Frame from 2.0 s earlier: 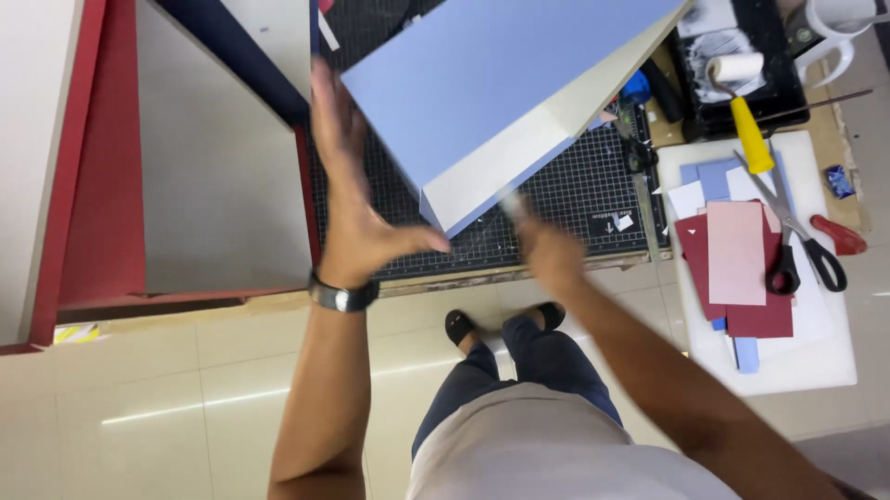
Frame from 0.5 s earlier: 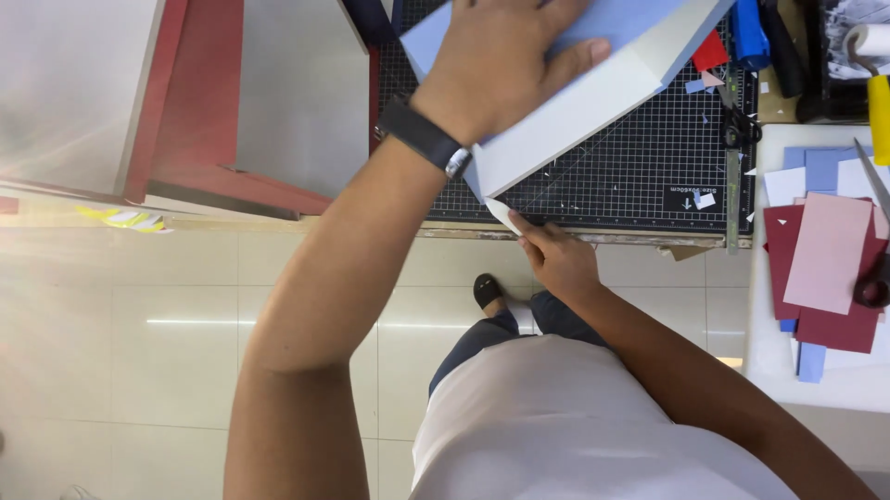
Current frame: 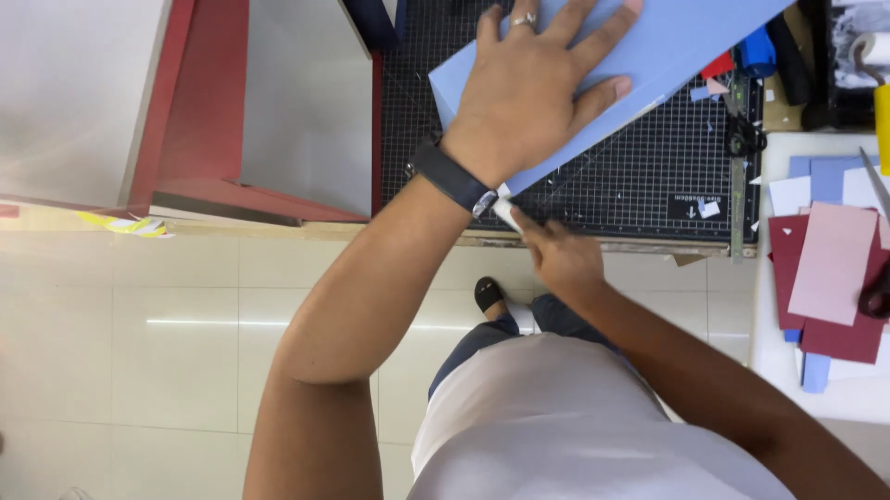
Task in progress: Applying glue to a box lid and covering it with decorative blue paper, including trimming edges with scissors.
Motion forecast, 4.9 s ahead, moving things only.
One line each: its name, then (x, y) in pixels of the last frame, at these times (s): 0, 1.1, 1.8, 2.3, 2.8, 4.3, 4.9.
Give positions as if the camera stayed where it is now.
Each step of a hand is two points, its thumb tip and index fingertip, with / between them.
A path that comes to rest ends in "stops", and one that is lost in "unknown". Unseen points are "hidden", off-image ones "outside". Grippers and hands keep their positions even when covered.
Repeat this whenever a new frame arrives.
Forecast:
light blue paper-covered box lid: (584, 62) (580, 75) (563, 57) (553, 95) (587, 120) (577, 103) (575, 99)
white bone folder: (509, 215) (506, 225) (591, 200) (793, 259) (765, 149) (750, 94) (711, 135)
left hand: (629, 82)/(632, 6) (630, 78)/(630, 11) (676, 57)/outside outside (692, 83)/(723, 31) (717, 103)/(691, 95) (709, 102)/(690, 92)
right hand: (532, 239)/(515, 215) (534, 251)/(510, 224) (588, 210)/(593, 181) (785, 271)/(826, 243) (739, 157)/(728, 143) (742, 116)/(749, 92) (730, 145)/(732, 109)

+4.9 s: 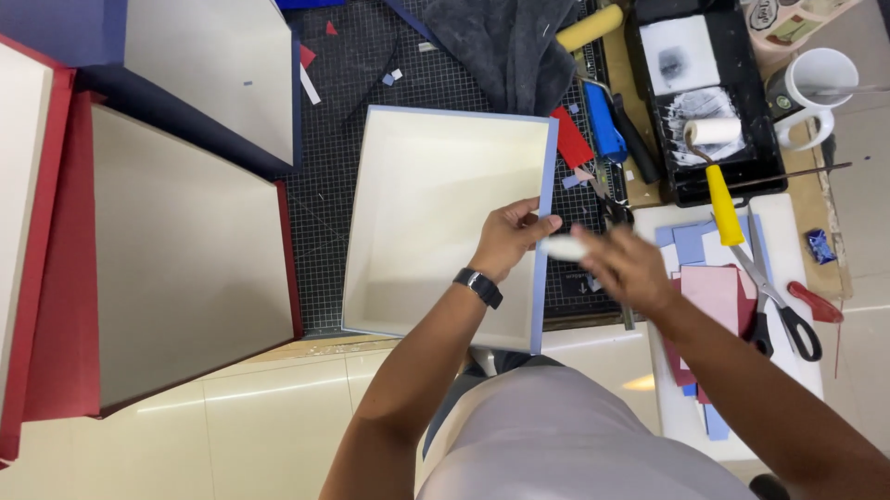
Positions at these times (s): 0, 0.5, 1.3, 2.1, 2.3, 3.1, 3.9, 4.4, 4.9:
light blue paper-covered box lid: (451, 226) (452, 227) (450, 222) (448, 226) (448, 226) (445, 216) (450, 216) (390, 187) (382, 239)
white bone folder: (567, 249) (562, 357) (539, 424) (575, 184) (604, 149) (646, 353) outside (666, 349) (717, 341)
left hand: (558, 223)/(548, 208) (557, 224)/(546, 206) (546, 290)/(533, 293) (558, 209)/(541, 212) (556, 210)/(542, 212) (575, 220)/(547, 231) (573, 240)/(561, 249) (424, 202)/(434, 196) (461, 269)/(471, 276)
right hand: (586, 255)/(577, 229) (581, 313)/(572, 295) (569, 365)/(561, 347) (565, 156)/(566, 142) (570, 147)/(573, 130) (608, 293)/(609, 266) (573, 349)/(579, 315) (640, 270)/(658, 236) (611, 231)/(623, 223)

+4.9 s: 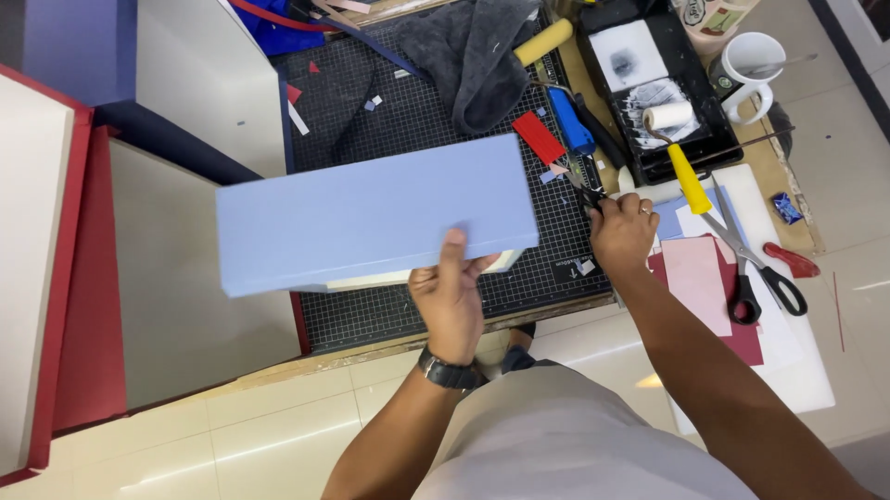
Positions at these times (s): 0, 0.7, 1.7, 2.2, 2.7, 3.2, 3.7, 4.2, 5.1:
light blue paper-covered box lid: (378, 219) (413, 207) (428, 219) (425, 219) (430, 220) (431, 218) (430, 217) (427, 214) (423, 204)
black-handled scissors: (585, 190) (608, 219) (616, 277) (620, 281) (621, 283) (623, 284) (622, 283) (616, 279) (665, 192)
left hand: (454, 239)/(464, 245) (528, 203)/(529, 187) (552, 218)/(561, 205) (549, 227)/(557, 217) (551, 213)/(561, 202) (552, 213)/(562, 201) (551, 213)/(558, 198) (546, 211)/(553, 195) (540, 196)/(536, 171)
right hand: (593, 210)/(603, 201) (599, 237)/(613, 237) (606, 302)/(604, 320) (613, 306)/(609, 325) (615, 307)/(610, 330) (617, 307)/(613, 334) (612, 306)/(613, 334) (606, 300)/(611, 327) (600, 194)/(648, 178)

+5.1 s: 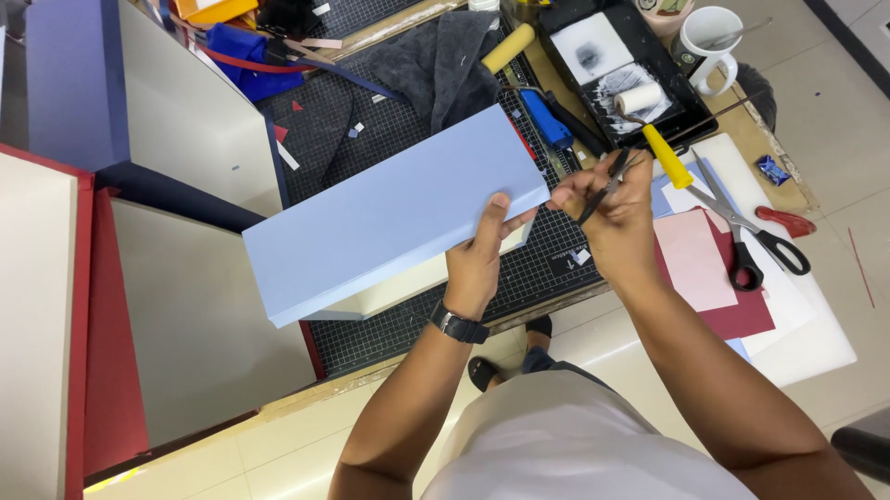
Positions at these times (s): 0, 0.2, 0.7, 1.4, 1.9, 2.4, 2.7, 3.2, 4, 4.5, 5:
light blue paper-covered box lid: (396, 219) (396, 221) (390, 214) (379, 238) (425, 226) (403, 262) (399, 258) (395, 255) (400, 254) (400, 248) (408, 240)
black-handled scissors: (616, 175) (622, 130) (583, 123) (590, 155) (637, 182) (438, 362) (420, 360) (413, 361) (436, 373) (409, 305) (411, 301)
left hand: (502, 196)/(499, 174) (503, 195)/(498, 172) (507, 193)/(477, 163) (287, 319)/(229, 301) (329, 340)/(309, 328) (346, 350)/(329, 337) (344, 352)/(327, 336) (343, 351)/(324, 334) (348, 353)/(330, 335) (365, 332)/(331, 306) (376, 306)/(348, 296)
right hand: (561, 186)/(603, 164) (557, 158)/(593, 136) (530, 159)/(560, 131) (530, 185)/(565, 152) (599, 160)/(620, 159) (431, 394)/(441, 391) (419, 393)/(433, 398) (412, 393)/(430, 404) (420, 403)/(444, 392) (378, 355)/(397, 310) (382, 353)/(377, 288)

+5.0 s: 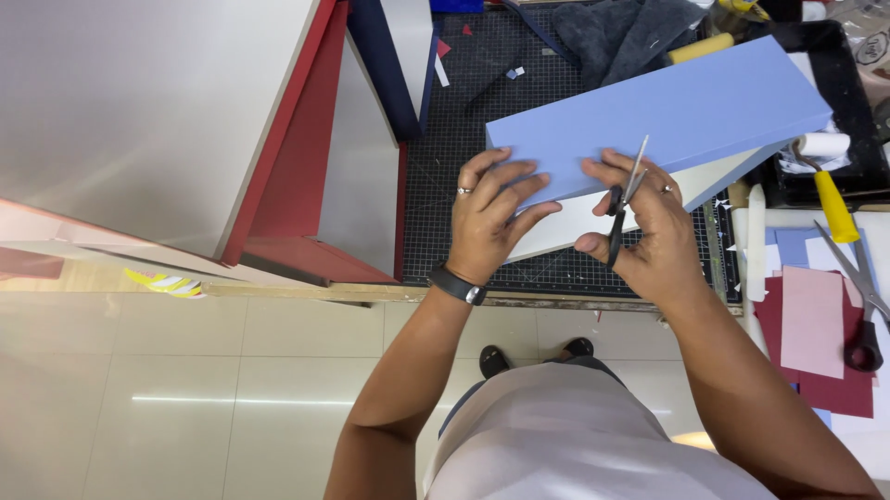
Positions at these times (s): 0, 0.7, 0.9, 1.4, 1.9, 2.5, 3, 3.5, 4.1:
light blue paper-covered box lid: (651, 139) (651, 154) (636, 164) (643, 164) (639, 167) (637, 181) (636, 178) stops
black-handled scissors: (624, 199) outside outside outside outside (770, 316) (767, 313) (769, 315) (795, 318)
left hand: (557, 204)/(549, 178) (623, 197)/(630, 150) (751, 209)/(771, 172) (763, 257)/(796, 250) (789, 201)/(777, 203) (784, 228)/(771, 232) (778, 229)/(761, 229) (769, 232)/(751, 229) (774, 224)/(765, 222)
right hand: (566, 240)/(589, 177) outside/(827, 154) outside/(848, 179) outside/(838, 181) (857, 246)/(841, 233) (729, 324)/(727, 342) (730, 325)/(729, 344) (741, 325)/(730, 348) (764, 331)/(751, 345)

